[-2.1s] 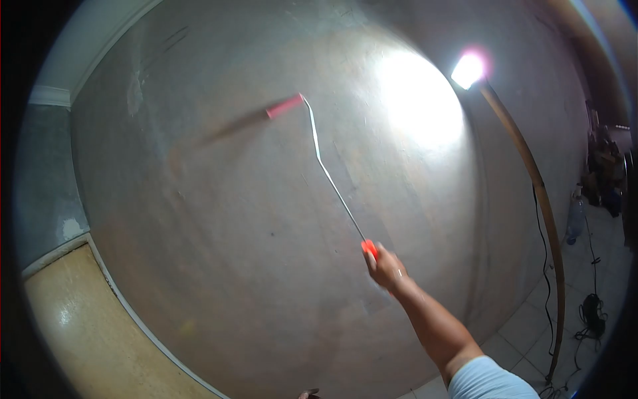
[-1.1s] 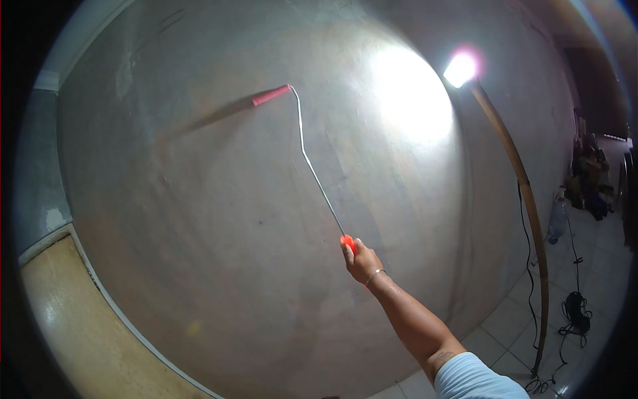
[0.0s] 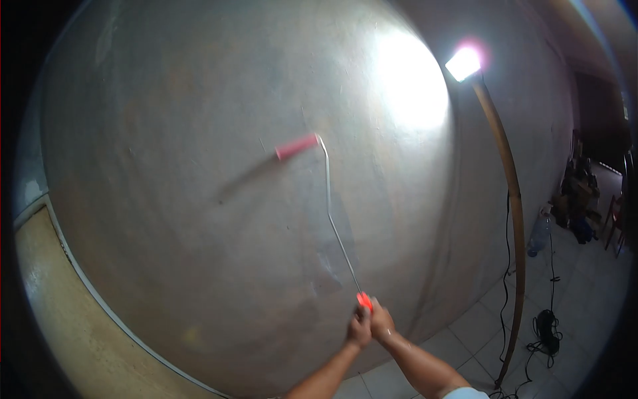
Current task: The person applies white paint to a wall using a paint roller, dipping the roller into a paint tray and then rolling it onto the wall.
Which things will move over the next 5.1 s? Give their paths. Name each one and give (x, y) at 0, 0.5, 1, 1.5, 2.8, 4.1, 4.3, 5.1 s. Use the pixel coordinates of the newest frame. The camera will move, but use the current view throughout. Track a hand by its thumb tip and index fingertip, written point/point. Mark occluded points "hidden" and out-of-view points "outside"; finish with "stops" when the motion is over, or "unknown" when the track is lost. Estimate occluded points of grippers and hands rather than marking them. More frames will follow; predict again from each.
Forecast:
long paint roller with pink sleeve and orange handle: (330, 216) (350, 299) (341, 252) (323, 195) (347, 212) (302, 207) (341, 303) (305, 269)
left hand: (366, 309)/(370, 303) (373, 360)/(373, 354) (367, 332)/(367, 324) (360, 288)/(364, 282) (379, 307)/(383, 302) (340, 299)/(339, 303) (369, 363)/(367, 362) (332, 347)/(334, 351)
right hand: (360, 308)/(366, 307) (364, 360)/(366, 355) (362, 332)/(366, 326) (358, 289)/(362, 285) (375, 309)/(378, 308) (333, 301)/(336, 299) (362, 354)/(356, 354) (327, 345)/(332, 343)

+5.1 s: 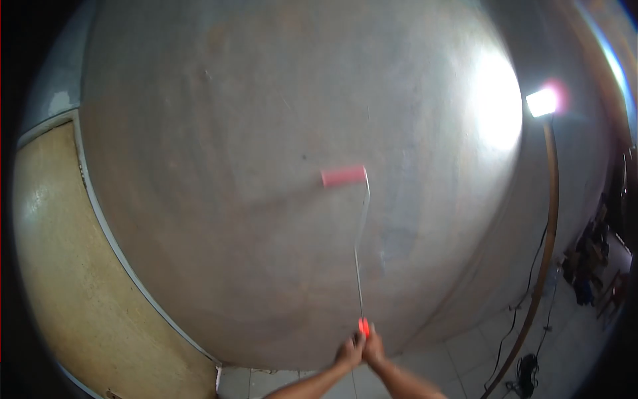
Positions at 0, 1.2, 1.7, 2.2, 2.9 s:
long paint roller with pink sleeve and orange handle: (356, 249) (311, 254) (310, 292) (256, 175) (232, 168)
left hand: (364, 333)/(360, 339) (321, 339)/(319, 346) (322, 363)/(322, 364) (275, 299)/(279, 299) (254, 290)/(251, 281)
right hand: (359, 331)/(362, 330) (316, 338)/(325, 328) (317, 364)/(324, 352) (263, 276)/(275, 277) (240, 263)/(250, 263)

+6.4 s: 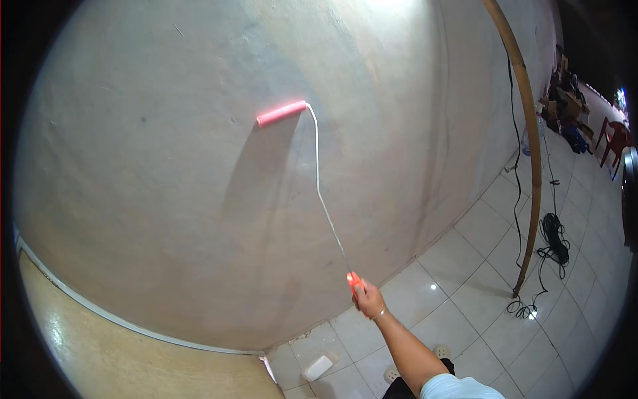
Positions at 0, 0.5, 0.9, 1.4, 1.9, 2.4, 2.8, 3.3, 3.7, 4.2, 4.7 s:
long paint roller with pink sleeve and orange handle: (319, 195) (310, 157) (373, 228) (340, 201) (335, 211) (350, 242) (274, 183) (272, 184) (324, 268) (336, 286) (324, 353)
left hand: outside/(321, 396) outside/(312, 389) (312, 391)/(308, 383) (326, 392)/(319, 382) (340, 390)/(330, 379) (344, 392)/(334, 380) outside/(354, 392) outside outside (323, 387)/(322, 377) (341, 375)/(342, 375)
right hand: (359, 294)/(359, 300) (355, 268)/(353, 274) (401, 287)/(402, 291) (388, 277)/(389, 277) (365, 277)/(363, 279) (391, 306)/(392, 305) (350, 270)/(352, 267) (326, 283)/(328, 286) (347, 332)/(348, 336) (354, 346)/(355, 347) (361, 355)/(369, 345)

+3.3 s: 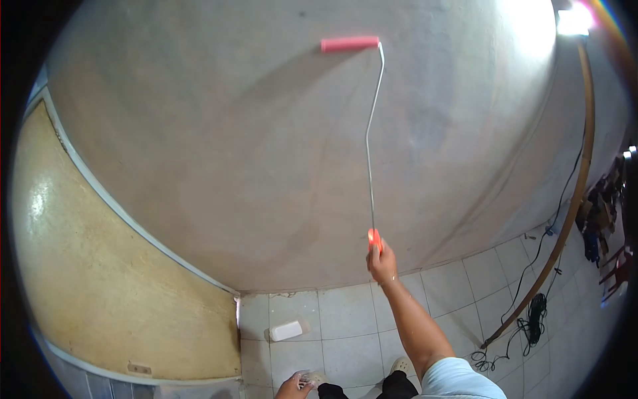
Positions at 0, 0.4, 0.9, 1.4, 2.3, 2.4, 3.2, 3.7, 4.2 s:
long paint roller with pink sleeve and orange handle: (367, 143) (365, 240) (359, 262) (305, 320) (296, 326) (297, 326) (296, 336) (290, 338) (293, 341)
left hand: (313, 385)/(307, 371) (272, 367)/(270, 354) (304, 353)/(304, 343) (312, 347)/(312, 348) (311, 337)/(308, 333) (311, 339)/(307, 334) (310, 329)/(308, 327) (298, 346)/(304, 341) (269, 337)/(267, 337)
right hand: (373, 254)/(372, 257) (358, 308)/(356, 312) (350, 324)/(349, 325) (341, 335)/(351, 330) (324, 322)/(327, 315) (324, 320)/(326, 313) (322, 346)/(328, 342) (305, 365)/(310, 356) (303, 363)/(303, 355)

